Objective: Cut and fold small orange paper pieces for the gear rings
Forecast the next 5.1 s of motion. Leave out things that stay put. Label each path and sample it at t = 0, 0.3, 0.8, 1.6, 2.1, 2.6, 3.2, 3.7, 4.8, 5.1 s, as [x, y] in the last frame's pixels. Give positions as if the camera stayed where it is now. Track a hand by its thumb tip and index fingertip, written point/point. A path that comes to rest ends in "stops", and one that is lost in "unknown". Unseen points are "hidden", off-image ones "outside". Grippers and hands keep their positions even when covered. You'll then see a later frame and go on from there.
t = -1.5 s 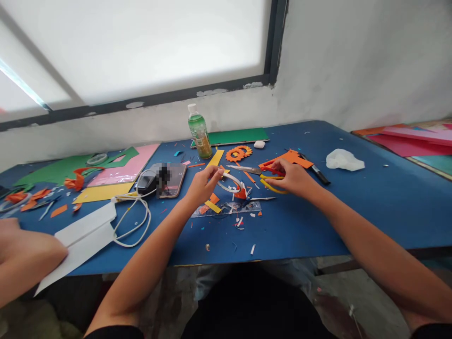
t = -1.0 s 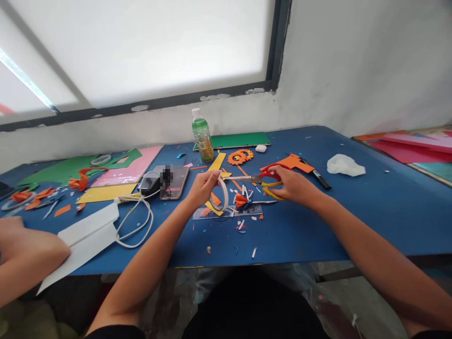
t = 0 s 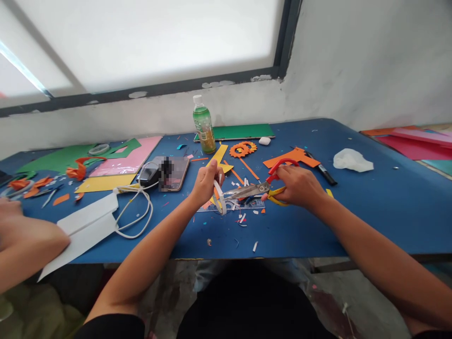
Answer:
red and yellow scissors: [265, 188] [264, 187] [263, 189] [262, 197] [267, 190] [268, 189] [276, 175] [290, 174] stops
white tape roll: [219, 198] [221, 199] [223, 202] [213, 169] stops
small white tape strip: hidden hidden hidden hidden [229, 170] [220, 158] [227, 163] [251, 185] [252, 191] [252, 189]
left hand: [216, 158]/[221, 186] [218, 159]/[223, 188] [222, 162]/[227, 191] [218, 159]/[217, 163] [233, 185]/[235, 178] [225, 169]/[223, 162] [231, 166]/[229, 164] [254, 194]/[256, 187] [253, 191]/[253, 182] [250, 186]/[250, 178]
right hand: [261, 193]/[273, 177] [261, 193]/[271, 176] [261, 193]/[272, 178] [264, 205]/[271, 203] [266, 199]/[275, 195] [267, 198]/[275, 191] [278, 176]/[281, 172] [252, 202]/[254, 198] [256, 196]/[254, 196] [260, 192]/[259, 196]

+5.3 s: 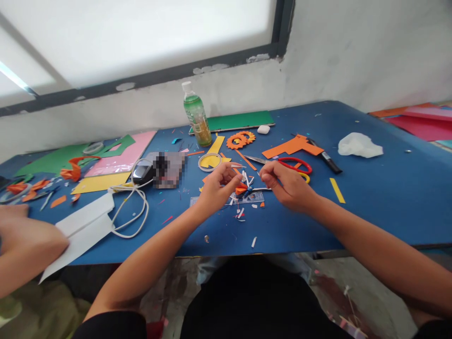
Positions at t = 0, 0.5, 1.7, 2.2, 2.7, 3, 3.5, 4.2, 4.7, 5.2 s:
small white tape strip: [262, 171] [268, 166] [250, 182] [259, 171] [244, 181] [243, 180] hidden hidden hidden hidden
left hand: [243, 176]/[242, 168] [244, 177]/[242, 166] [247, 186]/[244, 169] [229, 188]/[243, 166] [240, 195]/[245, 175] [243, 193]/[245, 173] [243, 192]/[241, 170] [246, 194]/[249, 175] [244, 195]/[247, 177] [246, 179]/[246, 177]
right hand: [262, 177]/[264, 182] [267, 165]/[267, 162] [250, 182]/[251, 187] [258, 169]/[260, 169] [245, 202]/[242, 185] [245, 199]/[241, 183] [248, 193]/[244, 183] [250, 193]/[244, 179] [250, 194]/[241, 183] [250, 190]/[245, 180]

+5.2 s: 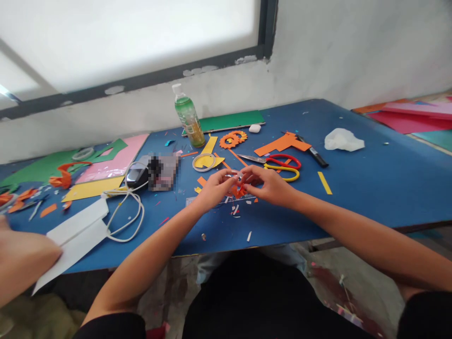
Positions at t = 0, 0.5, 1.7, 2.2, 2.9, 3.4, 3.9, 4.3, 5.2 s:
left hand: [239, 177]/[240, 175] [243, 194]/[243, 183] [240, 191]/[244, 176] [241, 187]/[241, 175] [239, 190]/[243, 173] [242, 190]/[245, 176] [242, 189]/[243, 174] [242, 188]/[242, 173] [238, 181]/[237, 166]
right hand: [244, 188]/[239, 178] [245, 189]/[238, 179] [243, 190]/[239, 183] [242, 189]/[240, 181] [244, 189]/[242, 183] [244, 189]/[241, 187] [243, 189]/[242, 189] [242, 189]/[244, 187] [247, 179]/[239, 166]

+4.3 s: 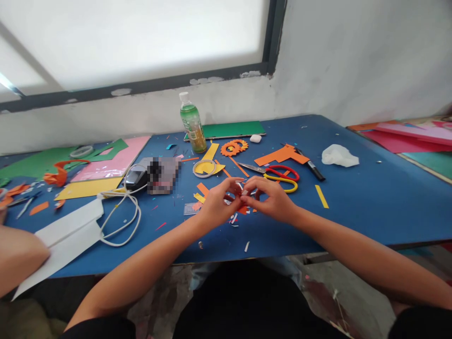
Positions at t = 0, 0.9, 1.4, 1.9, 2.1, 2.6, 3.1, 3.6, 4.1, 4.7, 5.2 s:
left hand: [243, 197]/[243, 181] [239, 190]/[239, 175] [239, 190]/[239, 176] [239, 191]/[240, 179] [239, 190]/[242, 179] [242, 191]/[246, 184] [244, 194]/[249, 194] [243, 193]/[246, 184] [245, 193]/[242, 183] [246, 192]/[239, 181] [244, 191]/[240, 180]
right hand: [242, 198]/[244, 196] [248, 188]/[240, 174] [248, 189]/[240, 172] [248, 187]/[243, 168] [247, 189]/[242, 170] [246, 190]/[240, 171] [247, 188]/[243, 177] [252, 181]/[250, 183] [246, 187]/[248, 188] [244, 193]/[243, 191] [246, 191]/[242, 189]

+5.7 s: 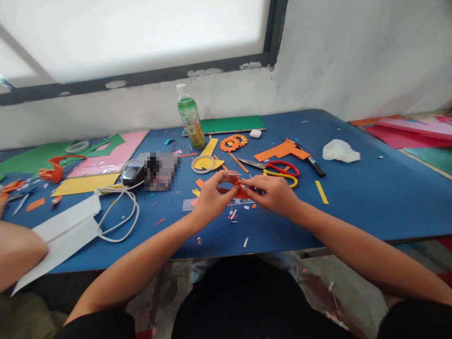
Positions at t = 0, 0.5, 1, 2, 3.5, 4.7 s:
right hand: [245, 189]/[238, 184] [242, 194]/[236, 181] [238, 201]/[232, 181] [236, 210]/[231, 172] [235, 206]/[233, 172] [248, 183]/[244, 182]

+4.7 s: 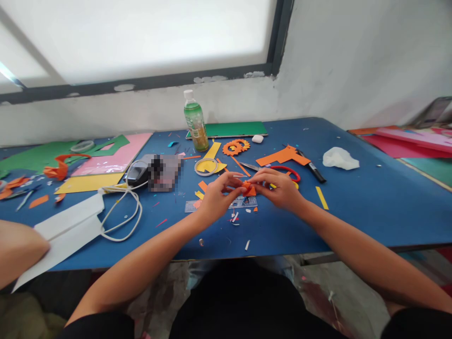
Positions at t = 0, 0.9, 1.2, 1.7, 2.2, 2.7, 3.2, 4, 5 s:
right hand: [252, 186]/[247, 185] [248, 194]/[244, 190] stops

